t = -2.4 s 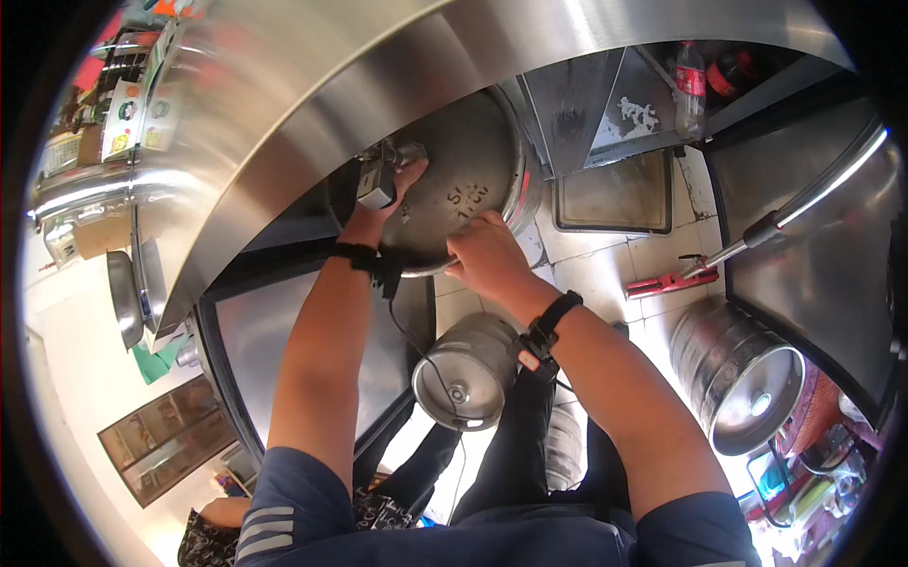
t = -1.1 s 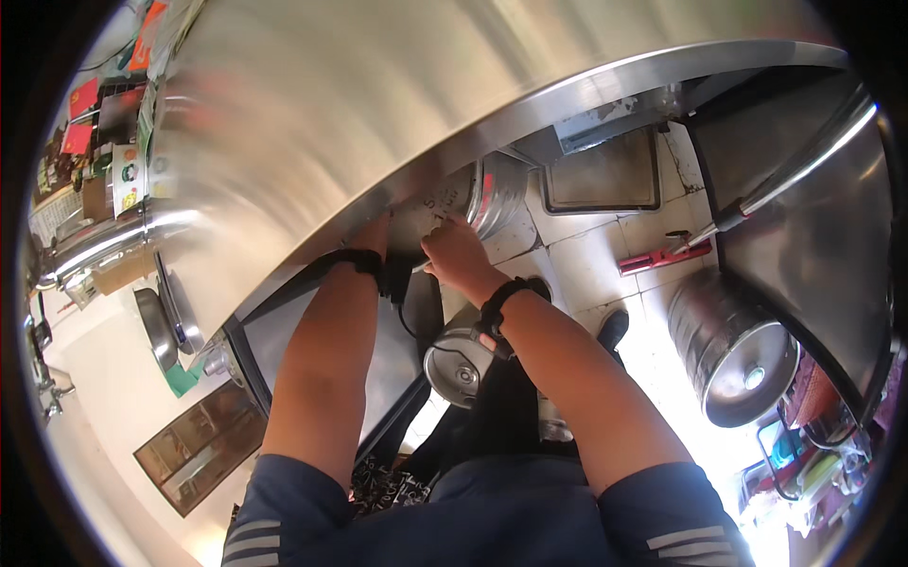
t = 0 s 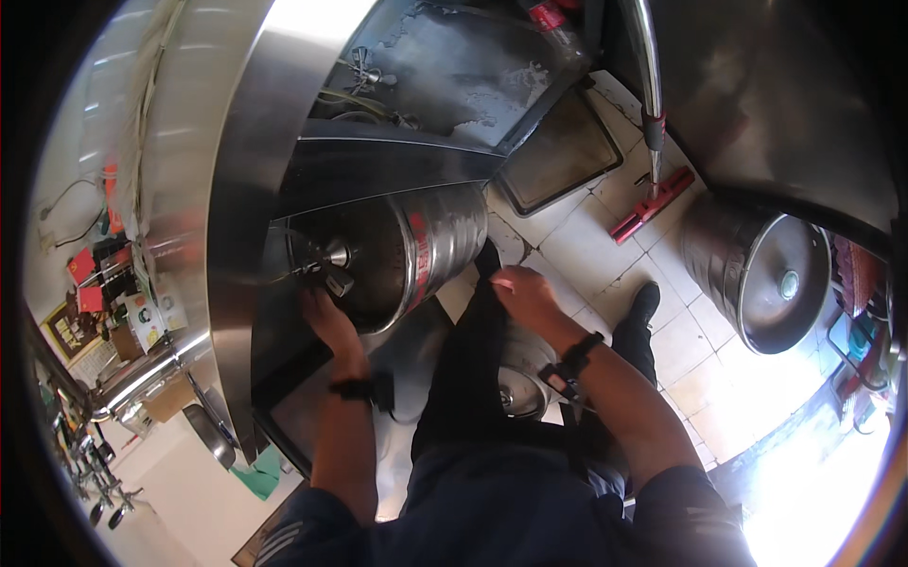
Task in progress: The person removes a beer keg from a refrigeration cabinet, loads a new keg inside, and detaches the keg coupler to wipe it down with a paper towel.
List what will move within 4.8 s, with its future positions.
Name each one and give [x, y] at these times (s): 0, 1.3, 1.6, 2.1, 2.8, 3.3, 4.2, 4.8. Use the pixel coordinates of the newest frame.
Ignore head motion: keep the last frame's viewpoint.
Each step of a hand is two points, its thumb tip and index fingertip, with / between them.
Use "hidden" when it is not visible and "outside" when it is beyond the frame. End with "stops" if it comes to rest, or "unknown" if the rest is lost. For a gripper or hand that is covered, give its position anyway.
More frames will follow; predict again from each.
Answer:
steel keg with red lettering: [390, 255] [389, 236] [358, 223] [316, 128] [314, 126] [309, 142] [329, 129] [329, 129]
metal keg coupler with hoses: [329, 265] [306, 245] [306, 245] [306, 245] [306, 245] [306, 245] hidden hidden
left hand: [320, 286]/[309, 281] [379, 229]/[363, 237] [336, 197]/[323, 189] [302, 165]/[291, 161] [280, 136]/[274, 139] [272, 132]/[261, 137] [327, 189]/[314, 172] [372, 305]/[362, 298]
right hand: [499, 280]/[498, 278] [599, 294]/[599, 291] [602, 288]/[603, 285] [603, 268]/[604, 264] [600, 261]/[602, 259] [590, 252]/[592, 249] [623, 277]/[621, 273] [704, 320]/[702, 313]

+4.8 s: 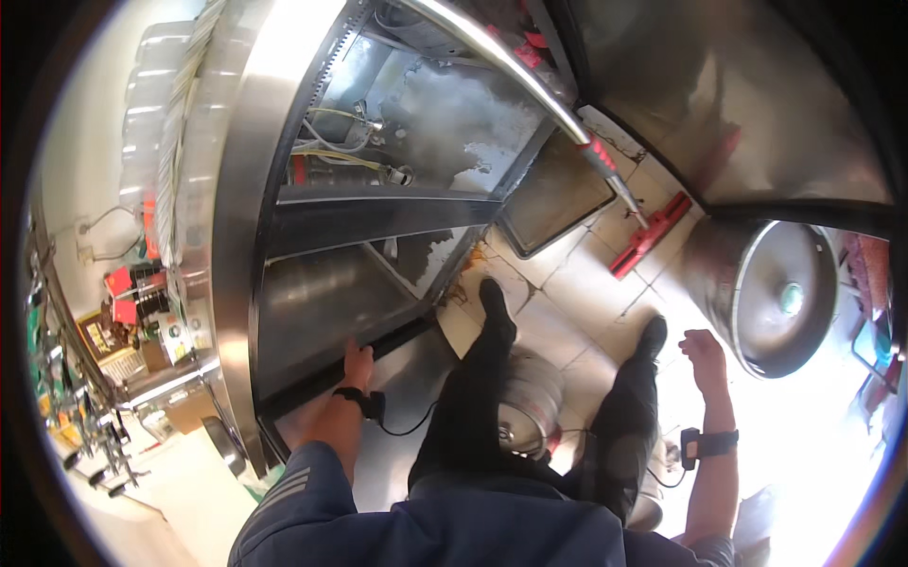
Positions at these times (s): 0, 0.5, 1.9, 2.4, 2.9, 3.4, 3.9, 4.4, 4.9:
plain large steel keg: [645, 503] [645, 503] [603, 488] [621, 485] [621, 485] [621, 485] [621, 485] [630, 491] [644, 527]
left hand: [366, 342]/[358, 336] [473, 428]/[474, 418] [615, 523]/[621, 533] [682, 526]/[690, 521] [709, 518]/[712, 509] [671, 545]/[673, 538] [577, 516]/[570, 513] [592, 516]/[594, 514] [621, 561]/[625, 563]
right hand: [688, 339]/[687, 331] [724, 371]/[722, 386] [692, 340]/[691, 334] [674, 321]/[678, 314] [695, 347]/[704, 339] [683, 460]/[689, 456] [677, 468]/[681, 463] [682, 476]/[684, 476] [698, 505]/[701, 504]

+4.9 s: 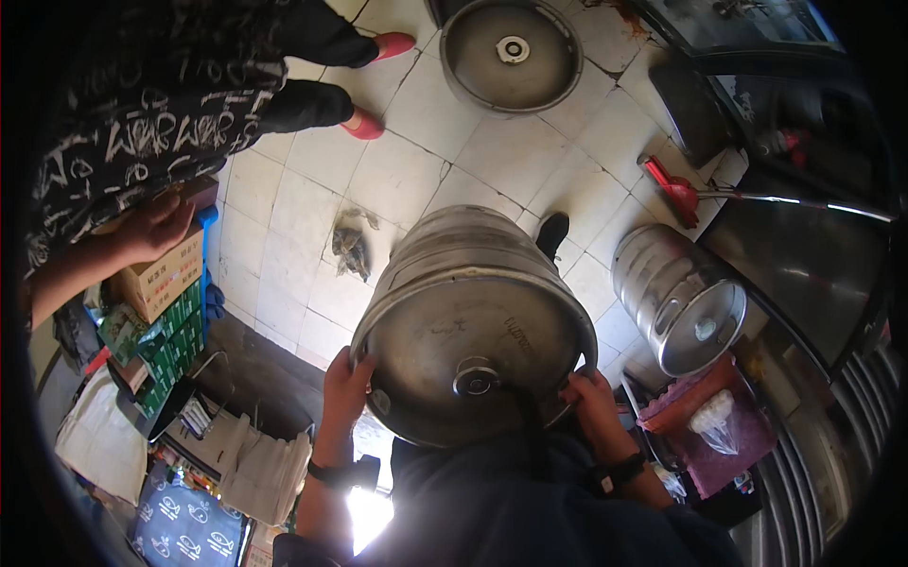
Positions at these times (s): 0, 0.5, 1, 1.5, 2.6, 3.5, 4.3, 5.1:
plain large steel keg: [471, 333] [601, 298] [747, 156] [741, 35] outside outside outside outside
left hand: [371, 354]/[369, 362] [467, 270]/[461, 281] [638, 57]/[628, 68] outside outside [725, 6]/outside outside outside
right hand: [574, 372]/[573, 374] [671, 333]/[666, 339] [789, 226]/[783, 233] [789, 104]/[785, 114] [761, 17]/[759, 24] unknown

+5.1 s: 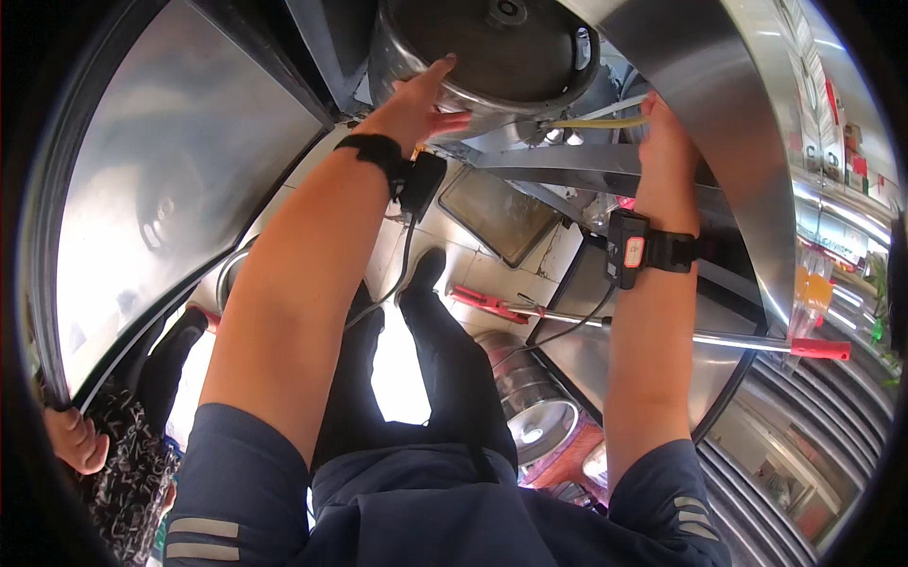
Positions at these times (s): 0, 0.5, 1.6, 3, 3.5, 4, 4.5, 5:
plain large steel keg: [485, 60] [458, 85] [458, 60] [458, 60] [458, 60] [458, 60] [458, 60] [470, 106]
metal keg coupler with hoses: [536, 130] [552, 137] [549, 93] [425, 191] [336, 297] [372, 233] outside outside
left hand: [456, 57]/[443, 77] [536, 159]/[530, 124] [632, 134]/[621, 125] [427, 186]/[434, 143] [359, 338]/[363, 293] [407, 249]/[389, 234] outside outside/[481, 1]
right hand: [652, 62]/[671, 54] [613, 75]/[633, 59] [552, 146]/[553, 139] [449, 192]/[447, 195] [376, 230]/[369, 256] [474, 263]/[459, 224] [443, 156]/[448, 137] [452, 70]/[455, 67]

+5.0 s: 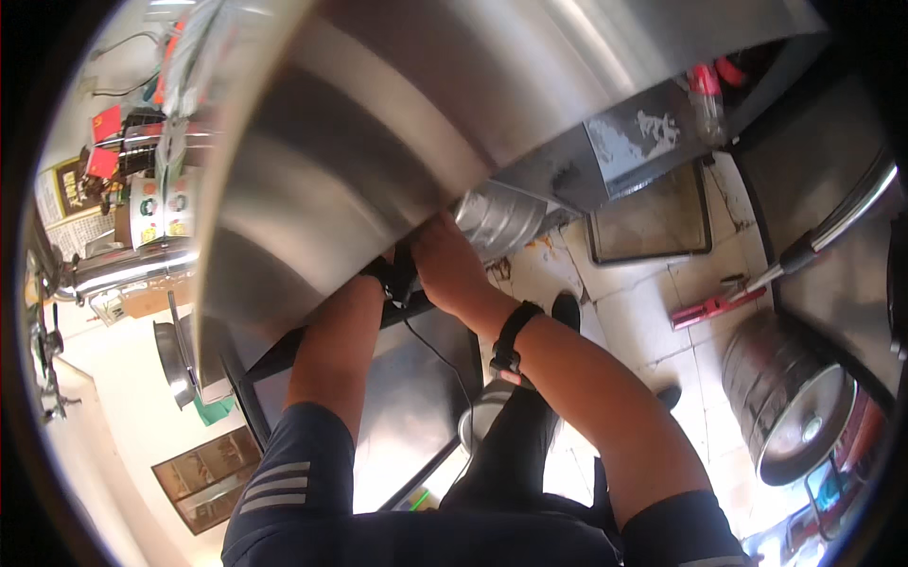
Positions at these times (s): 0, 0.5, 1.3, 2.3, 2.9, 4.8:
plain large steel keg: [490, 220] [454, 206] [442, 212] [449, 219] [438, 204] [386, 207]
metal keg coupler with hoses: [336, 190] [324, 171] [328, 190] hidden hidden hidden
red mop with metal handle: [718, 303] [718, 303] [718, 303] [718, 303] [718, 303] [698, 302]
left hand: [377, 161]/[387, 166] [402, 159]/[390, 147] [338, 139]/[327, 146] [365, 150]/[353, 141] [351, 148]/[354, 144] [689, 208]/[679, 193]
right hand: [420, 254]/[423, 244] [425, 238]/[428, 235] [420, 250]/[419, 238] [419, 248]/[416, 237] [420, 275]/[417, 264] [777, 468]/[776, 464]

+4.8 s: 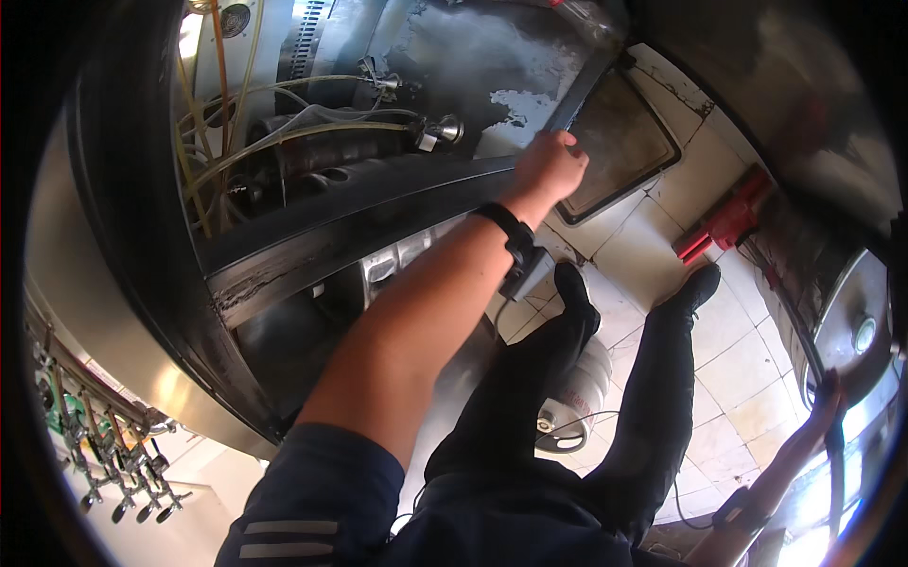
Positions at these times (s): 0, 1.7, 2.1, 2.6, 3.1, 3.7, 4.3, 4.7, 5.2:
metal keg coupler with hoses: [380, 84] [395, 81] [399, 75] [421, 64] [441, 50] [464, 86] [460, 122] [455, 140] [440, 141]
red mop with metal handle: [724, 220] [728, 220] [721, 210] [722, 196] [724, 192] [744, 215] [740, 172] stops
left hand: [601, 151]/[588, 138] [337, 83]/[328, 68] [370, 81]/[366, 79] [404, 72]/[398, 70] [424, 56]/[414, 55] [424, 88]/[405, 85] [408, 120]/[393, 100] [400, 155]/[381, 133] [436, 112]/[439, 109]
right hand: [848, 403]/[847, 398] [704, 237]/[695, 231] [700, 229]/[702, 230] [691, 213]/[711, 221] [709, 217]/[726, 215] [819, 304]/[832, 288] [541, 95]/[552, 58] [371, 89]/[396, 51] [353, 99]/[396, 55]

